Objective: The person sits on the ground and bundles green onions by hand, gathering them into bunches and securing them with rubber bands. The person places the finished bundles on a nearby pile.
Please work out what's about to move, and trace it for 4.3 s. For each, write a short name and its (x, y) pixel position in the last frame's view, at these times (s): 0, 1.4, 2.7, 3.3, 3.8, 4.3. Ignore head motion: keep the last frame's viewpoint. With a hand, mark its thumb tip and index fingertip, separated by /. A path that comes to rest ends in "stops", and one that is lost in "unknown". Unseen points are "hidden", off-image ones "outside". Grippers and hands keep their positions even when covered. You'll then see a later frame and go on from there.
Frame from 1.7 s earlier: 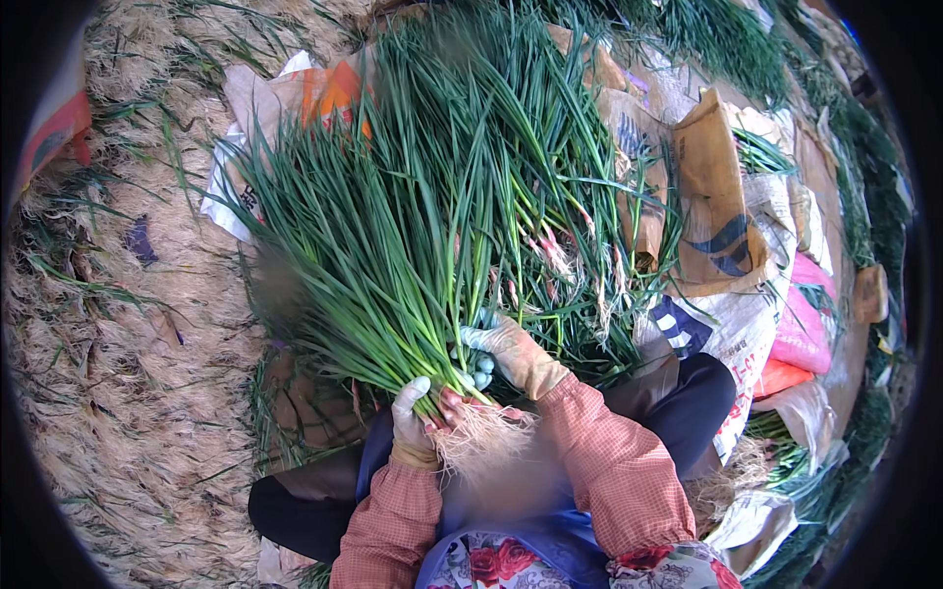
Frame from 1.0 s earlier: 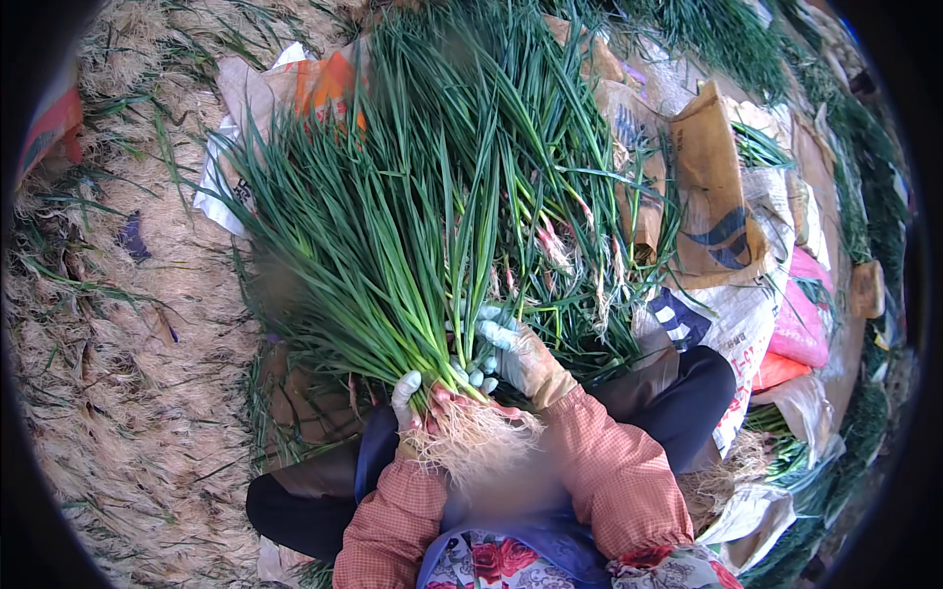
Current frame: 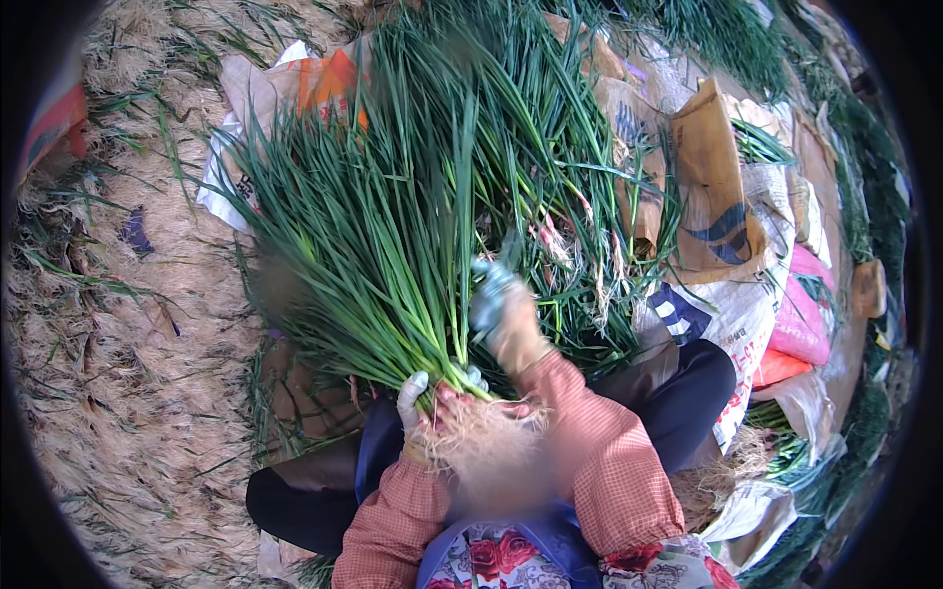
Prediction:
large bunch of green onions: (401, 312) (395, 300) (387, 300) (412, 286) (396, 291) (399, 296)
left hand: (418, 378)/(455, 378) (422, 361)/(456, 345) (407, 369)/(444, 336) (429, 342)/(468, 320) (400, 350)/(449, 334) (398, 356)/(444, 349)
right hand: (493, 261)/(477, 264) (475, 293)/(460, 296) (540, 286)/(531, 278) (515, 342)/(510, 312) (465, 292)/(456, 290) (476, 296)/(468, 290)

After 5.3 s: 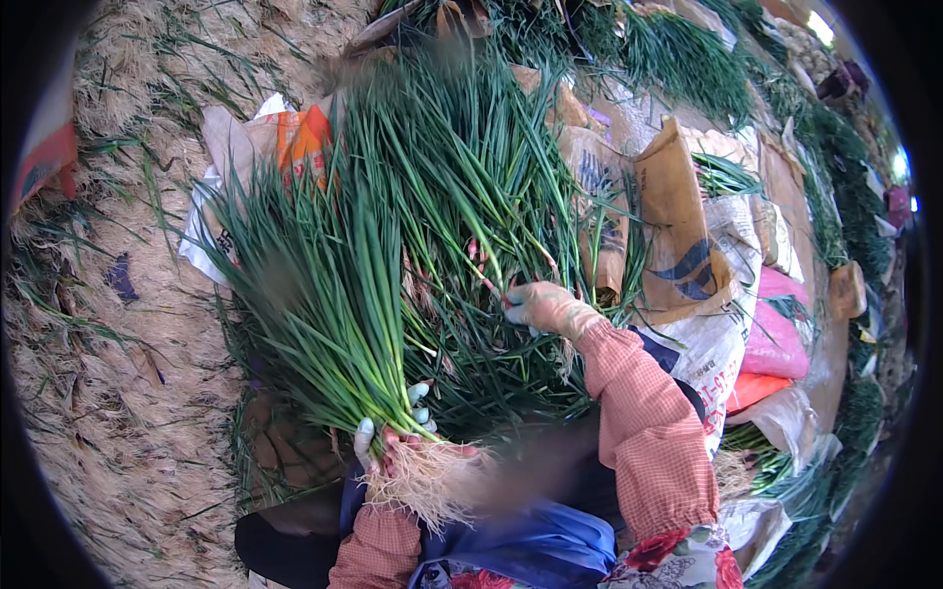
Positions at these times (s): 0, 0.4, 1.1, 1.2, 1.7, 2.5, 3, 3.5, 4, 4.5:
long single green onion: hidden hidden (456, 240) (456, 240) (456, 240) (500, 200) (507, 196) stops
left hand: (360, 419)/(406, 388) (353, 425)/(410, 394) (358, 420)/(395, 413) (360, 419)/(399, 415) (360, 419)/(404, 401) (365, 416)/(414, 391) (349, 418)/(398, 384) (377, 417)/(422, 383) (375, 422)/(409, 401) (377, 417)/(416, 398)
right hand: (512, 312)/(512, 300) (493, 294)/(507, 283) (421, 400)/(415, 393) (423, 407)/(427, 391) (466, 323)/(446, 343) (558, 255)/(562, 251) (519, 268)/(530, 260) (501, 304)/(516, 277) (435, 353)/(437, 364) (415, 376)/(417, 381)

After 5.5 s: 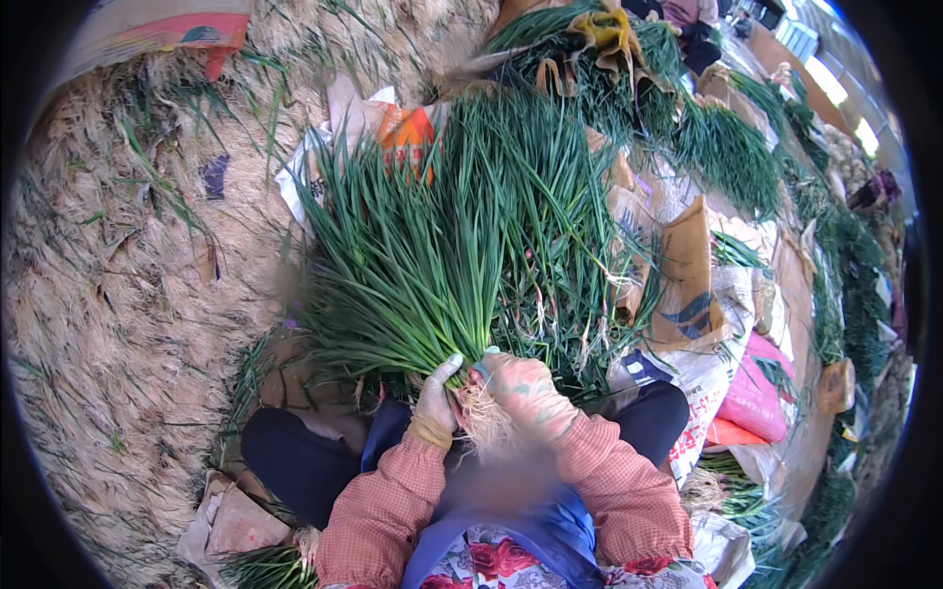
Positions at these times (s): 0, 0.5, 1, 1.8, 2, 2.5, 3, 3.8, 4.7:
large bunch of green onions: (430, 302) (416, 318) (145, 368) outside outside outside outside outside hidden
left hand: (456, 359)/(471, 357) (443, 389)/(473, 355) (117, 366)/(146, 299) unknown
right hand: (484, 368)/(493, 357) (508, 330)/(497, 315) (422, 425)/(406, 428) (333, 323)/(322, 306) (411, 261)/(401, 247) (280, 574)/(288, 556) (339, 541)/(334, 538) (255, 533)/(236, 524) (519, 285)/(520, 274)

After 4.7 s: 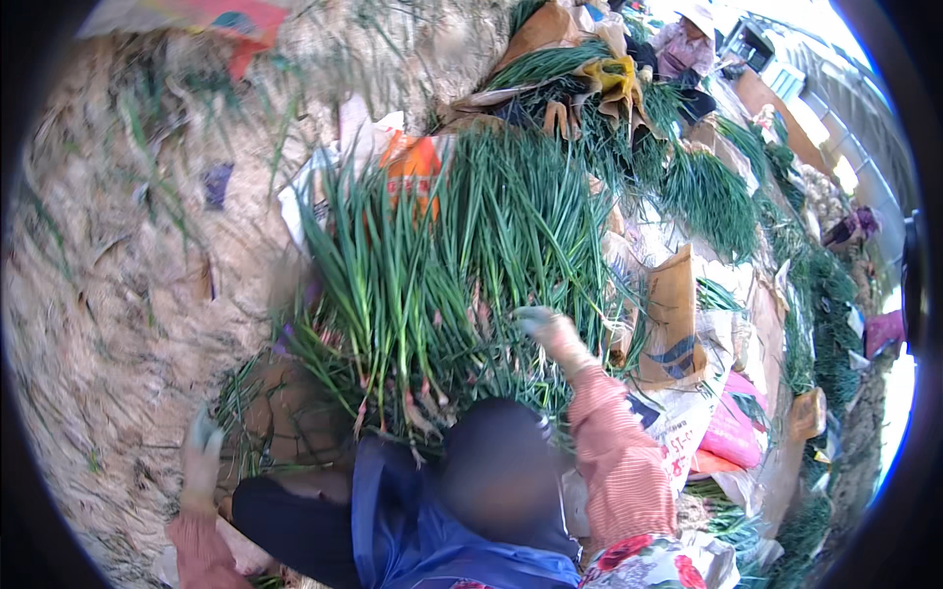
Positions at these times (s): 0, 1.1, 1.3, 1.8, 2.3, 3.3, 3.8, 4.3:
heap of loose green onions: (508, 236) (508, 236) (506, 234) (543, 224) (556, 243) stops
small sprig of green onions: hidden hidden hidden hidden hidden (499, 341) (505, 338) (480, 344)
left hand: (228, 436)/(217, 407) (454, 313)/(446, 294) (454, 306)/(427, 295) (572, 250)/(573, 245) (530, 315)/(536, 318) (508, 393)/(502, 382) (519, 407)/(523, 402) (509, 395)/(501, 371)
right hand: (524, 326)/(524, 315) (534, 306)/(533, 297) (493, 300)/(516, 290) (583, 247)/(579, 227) (608, 297)/(617, 276) (498, 375)/(507, 377) (514, 360)/(501, 375) (533, 369)/(520, 377)

